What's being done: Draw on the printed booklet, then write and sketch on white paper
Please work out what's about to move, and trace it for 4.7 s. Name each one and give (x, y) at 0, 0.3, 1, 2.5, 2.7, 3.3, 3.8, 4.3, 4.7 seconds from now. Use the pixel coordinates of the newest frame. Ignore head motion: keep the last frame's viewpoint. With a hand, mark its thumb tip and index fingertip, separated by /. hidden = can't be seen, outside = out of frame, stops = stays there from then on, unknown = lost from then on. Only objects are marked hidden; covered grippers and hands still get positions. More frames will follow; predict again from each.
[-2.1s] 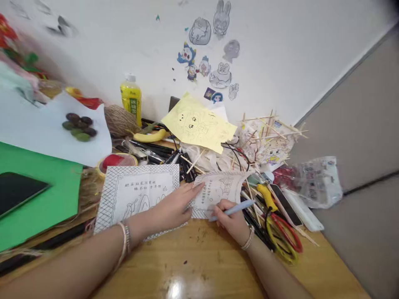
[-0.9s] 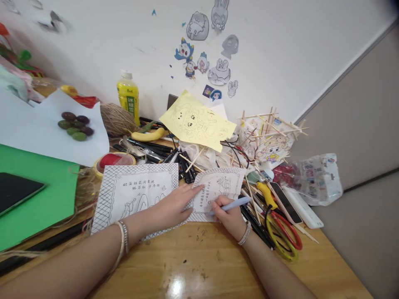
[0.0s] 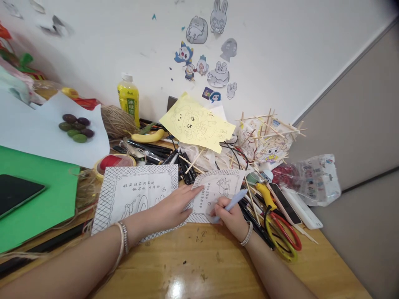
light blue pen: (229, 206) (230, 207) (229, 208) (232, 211) (230, 211) (230, 220) stops
left hand: (190, 208)/(205, 188) (188, 208)/(206, 187) (189, 208)/(205, 188) (186, 203)/(205, 192) (190, 210)/(209, 206) (189, 223)/(209, 214) (187, 221)/(207, 219) (186, 221)/(207, 219) (188, 222)/(211, 212)
right hand: (213, 206)/(223, 215) (210, 206)/(219, 217) (210, 206)/(221, 217) (210, 208)/(212, 209) (210, 208)/(211, 213) (208, 212)/(216, 226) stops

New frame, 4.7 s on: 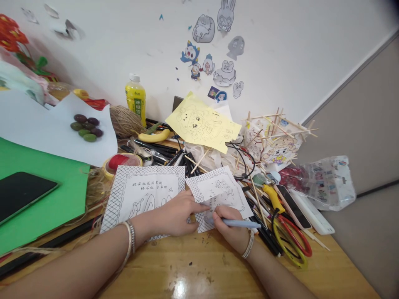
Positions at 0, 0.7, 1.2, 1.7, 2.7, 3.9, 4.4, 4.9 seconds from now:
light blue pen: (235, 223) (269, 229) (241, 229) (237, 224) (236, 229) (241, 226) (239, 227) (239, 232)
left hand: (193, 222)/(217, 213) (200, 211)/(218, 199) (199, 218)/(218, 207) (196, 223)/(215, 220) (198, 222)/(210, 224) stops
right hand: (213, 213)/(223, 226) (241, 205)/(235, 215) (217, 216)/(223, 232) (213, 214)/(223, 226) (211, 220)/(222, 230) (216, 216)/(225, 231) (215, 215)/(225, 228) (214, 221)/(225, 231)

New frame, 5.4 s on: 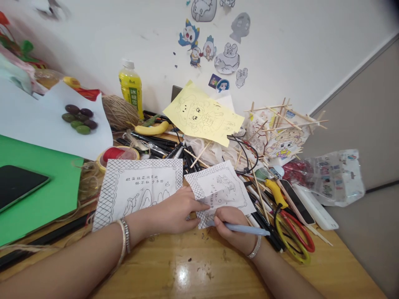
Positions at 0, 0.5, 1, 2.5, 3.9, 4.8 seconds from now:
light blue pen: (241, 228) (240, 231) (244, 225) (265, 202) (238, 201) (230, 203)
white paper with pavilion drawing: (221, 193) (221, 193) (220, 192) (223, 237) (227, 248) (226, 251)
left hand: (197, 219)/(212, 216) (196, 218)/(213, 217) (202, 218)/(215, 214) (193, 226)/(218, 193) (203, 224)/(212, 205) (204, 226)/(211, 205)
right hand: (214, 218)/(224, 230) (212, 222)/(223, 233) (218, 217)/(219, 228) (249, 182)/(241, 181) (217, 198)/(225, 207) (211, 198)/(218, 212)

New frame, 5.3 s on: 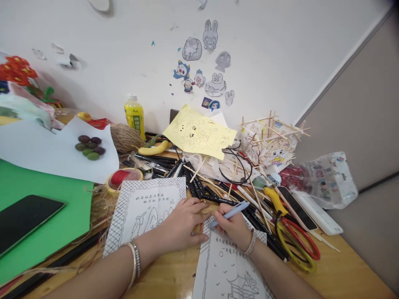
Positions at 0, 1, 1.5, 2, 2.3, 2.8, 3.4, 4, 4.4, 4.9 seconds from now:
light blue pen: (230, 214) (231, 216) (230, 217) (230, 217) (230, 217) (263, 201) (254, 211) (255, 207) (255, 211) (253, 216)
white paper with pavilion drawing: (231, 266) (231, 266) (231, 267) (232, 267) (232, 267) (231, 263) (229, 257) (229, 240) (238, 238) (238, 243)
left hand: (206, 242)/(213, 217) (207, 254)/(213, 217) (207, 255)/(213, 218) (208, 255)/(213, 219) (208, 255)/(213, 218) (201, 254)/(207, 222) (199, 239)/(215, 222) (203, 220)/(209, 193) (209, 228)/(207, 186) (210, 228)/(216, 208)
right hand: (212, 211)/(222, 223) (210, 214)/(219, 226) (211, 214)/(221, 226) (211, 214)/(222, 226) (212, 216)/(223, 227) (250, 189)/(246, 189) (238, 194)/(231, 194) (238, 198)/(232, 198) (242, 194)/(233, 196) (241, 200)/(232, 202)

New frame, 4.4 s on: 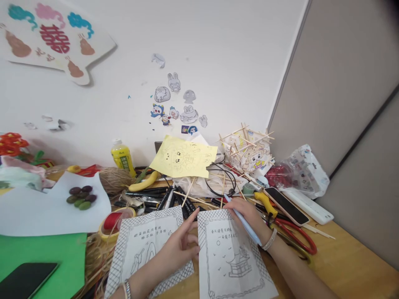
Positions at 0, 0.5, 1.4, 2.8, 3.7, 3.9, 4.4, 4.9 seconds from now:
light blue pen: (243, 221) (241, 227) (228, 232) (225, 235) (225, 233) (224, 237) (228, 234) (247, 219)
white paper with pavilion drawing: (233, 253) (233, 258) (238, 279) (238, 282) (238, 283) (238, 283) (236, 282) (230, 262)
left hand: (203, 250)/(198, 207) (205, 249)/(210, 227) (206, 265)/(213, 244) (207, 271)/(214, 242) (207, 276)/(214, 240) (206, 285)/(213, 241) (205, 279)/(215, 234) (197, 248)/(208, 218)
right hand: (229, 207)/(222, 211) (228, 213)/(221, 217) (207, 231)/(216, 239) (205, 237)/(217, 246) (207, 237)/(217, 245) (205, 239)/(217, 249) (209, 231)/(218, 244) (226, 207)/(221, 204)

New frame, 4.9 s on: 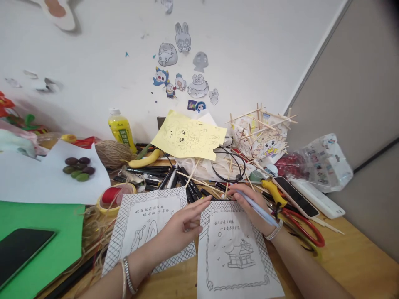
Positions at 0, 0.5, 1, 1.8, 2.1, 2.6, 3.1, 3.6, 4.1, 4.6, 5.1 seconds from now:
light blue pen: (256, 207) (253, 209) (252, 209) (252, 209) (251, 210) (263, 223) (256, 204) (261, 199) (258, 203) (263, 210) (245, 216)
white paper with pavilion drawing: (234, 248) (237, 248) (237, 248) (237, 248) (237, 247) (240, 239) (219, 226) (216, 207) (213, 210) (203, 210) (199, 210)
left hand: (199, 230)/(213, 202) (208, 228)/(208, 196) (206, 228)/(205, 193) (204, 223)/(207, 198) (203, 241)/(218, 223) (203, 238)/(222, 216) (200, 212)/(189, 183) (195, 201)/(188, 188) (192, 204)/(187, 184) (208, 246)/(226, 246) (203, 246)/(221, 256)
right hand: (233, 193)/(228, 189) (237, 192)/(230, 192) (237, 193)/(230, 192) (237, 192)/(232, 192) (238, 192)/(232, 192) (241, 203)/(231, 191) (237, 189)/(236, 187) (245, 181)/(244, 179) (240, 187)/(238, 182) (241, 193)/(232, 190) (221, 213)/(232, 224)

